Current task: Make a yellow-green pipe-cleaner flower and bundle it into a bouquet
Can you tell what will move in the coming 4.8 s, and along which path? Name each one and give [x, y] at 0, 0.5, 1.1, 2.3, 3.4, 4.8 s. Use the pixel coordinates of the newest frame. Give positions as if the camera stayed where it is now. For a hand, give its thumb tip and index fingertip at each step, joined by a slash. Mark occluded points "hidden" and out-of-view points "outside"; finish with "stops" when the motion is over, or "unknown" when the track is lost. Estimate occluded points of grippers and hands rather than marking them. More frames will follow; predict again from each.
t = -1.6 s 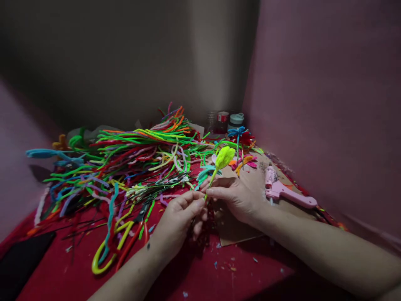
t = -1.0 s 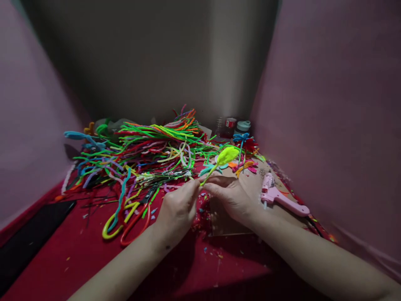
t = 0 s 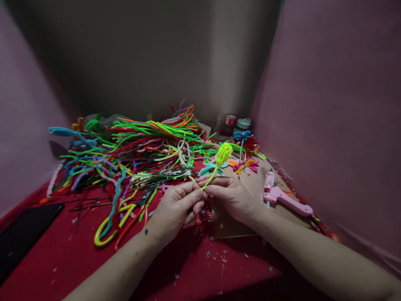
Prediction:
yellow-green pipe-cleaner flower: [221, 160] [250, 137] [273, 129] [303, 123] [281, 129] [243, 148]
left hand: [207, 189]/[202, 200] [193, 178]/[194, 182] [230, 175]/[231, 176] [197, 157]/[196, 156] [207, 146]/[203, 145] [214, 172]/[208, 166]
right hand: [206, 190]/[202, 184] [230, 169]/[226, 165] [249, 151]/[245, 147] [275, 144]/[272, 139] [256, 150]/[252, 146] [225, 174]/[220, 169]

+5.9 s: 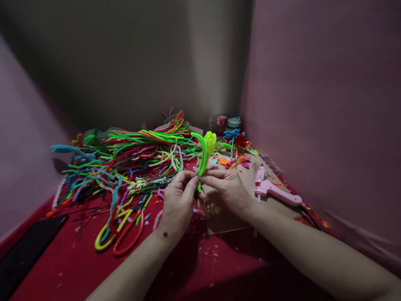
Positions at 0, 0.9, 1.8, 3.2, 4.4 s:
yellow-green pipe-cleaner flower: [210, 146] [214, 151] [233, 161] [220, 156] [214, 152]
green pipe-cleaner leaf: [204, 154] [206, 159] [216, 177] [205, 171] [218, 161]
left hand: [200, 178]/[199, 182] [200, 181]/[201, 182] [195, 203]/[197, 189] [200, 194]/[199, 196] [199, 189]/[198, 199]
right hand: [202, 175]/[196, 176] [200, 176]/[195, 177] [196, 192]/[193, 189] [200, 193]/[194, 188] [197, 189]/[191, 180]

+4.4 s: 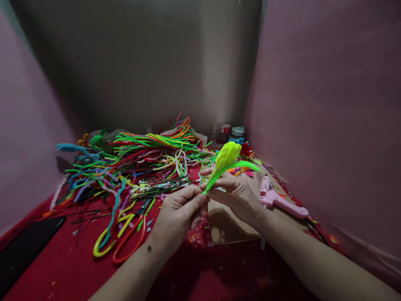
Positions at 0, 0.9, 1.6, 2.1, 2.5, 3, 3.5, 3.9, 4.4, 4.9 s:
yellow-green pipe-cleaner flower: [225, 159] [222, 154] [229, 152] [214, 154] [208, 150] [212, 154] [215, 152] stops
green pipe-cleaner leaf: [229, 167] [220, 169] [219, 166] [206, 160] [199, 157] [201, 160] [203, 163] [224, 157] [219, 160] [217, 164]
left hand: [209, 195]/[208, 205] [206, 192]/[205, 205] [208, 194]/[209, 194] [204, 187]/[198, 199] [198, 186]/[198, 198] [195, 187]/[198, 194] [201, 187]/[196, 200] [202, 195]/[202, 206] [206, 192]/[206, 185] [200, 190]/[200, 204]
right hand: [207, 195]/[202, 185] [204, 193]/[202, 186] [206, 189]/[206, 185] [200, 190]/[198, 183] [198, 186]/[193, 177] [195, 185]/[193, 180] [200, 181]/[195, 177] [202, 192]/[195, 186] [203, 183]/[201, 187] [198, 187]/[197, 188]

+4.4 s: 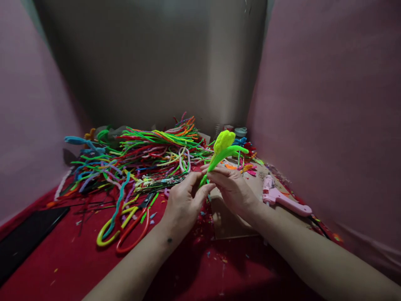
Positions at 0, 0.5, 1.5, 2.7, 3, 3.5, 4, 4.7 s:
green pipe-cleaner leaf: [224, 154] [222, 156] [215, 148] [211, 151] [213, 151] [215, 153] [213, 156] [212, 155]
left hand: [212, 184]/[211, 178] [205, 182]/[205, 196] [211, 181]/[210, 190] [210, 181]/[205, 192] [209, 178]/[205, 190] [208, 183]/[208, 193] [205, 183]/[205, 192] [208, 179]/[202, 190]

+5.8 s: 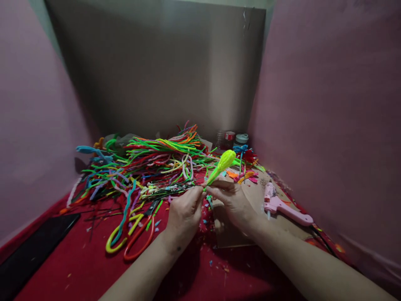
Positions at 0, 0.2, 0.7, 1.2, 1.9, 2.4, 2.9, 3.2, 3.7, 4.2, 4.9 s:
yellow-green pipe-cleaner flower: [224, 162] [222, 161] [220, 157] [220, 153] [223, 157] [225, 154] [220, 155] [220, 156] [222, 157] [227, 158] [223, 155]
green pipe-cleaner leaf: [213, 175] [211, 175] [230, 160] [223, 164] [220, 168] [218, 161] [212, 162] [211, 164] [213, 164] [215, 165] [214, 168]
left hand: [204, 195]/[210, 197] [204, 191]/[206, 199] [210, 189]/[205, 201] [209, 191]/[209, 201] [203, 193]/[207, 196] [209, 190]/[205, 199] [208, 190]/[209, 200] [210, 189]/[212, 199] [209, 196]/[210, 194] [209, 192]/[210, 202] [211, 190]/[208, 201]

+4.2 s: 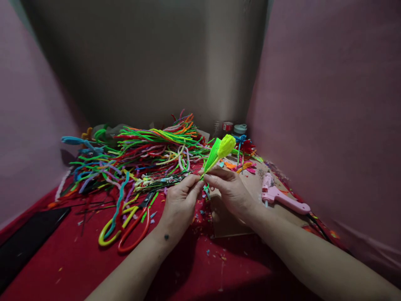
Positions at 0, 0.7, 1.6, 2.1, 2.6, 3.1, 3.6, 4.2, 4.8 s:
yellow-green pipe-cleaner flower: [225, 147] [221, 143] [225, 149] [219, 141] [224, 140] [229, 145] [219, 146] [222, 147] [223, 153]
green pipe-cleaner leaf: [212, 155] [211, 157] [230, 154] [220, 152] [217, 150] [220, 154] [212, 152] [214, 153] [213, 158]
left hand: [205, 183]/[207, 193] [208, 181]/[205, 192] [200, 186]/[206, 188] [205, 180]/[201, 191] [206, 182]/[209, 190] [201, 185]/[206, 184] [207, 182]/[204, 190] [209, 182]/[210, 190] [200, 186]/[201, 185]
right hand: [204, 178]/[205, 175] [205, 179]/[202, 174] [204, 177]/[197, 175] [203, 177]/[196, 179] [205, 182]/[204, 178] [204, 177]/[197, 175] [205, 179]/[197, 175] [207, 181]/[201, 177] [204, 180]/[199, 183]

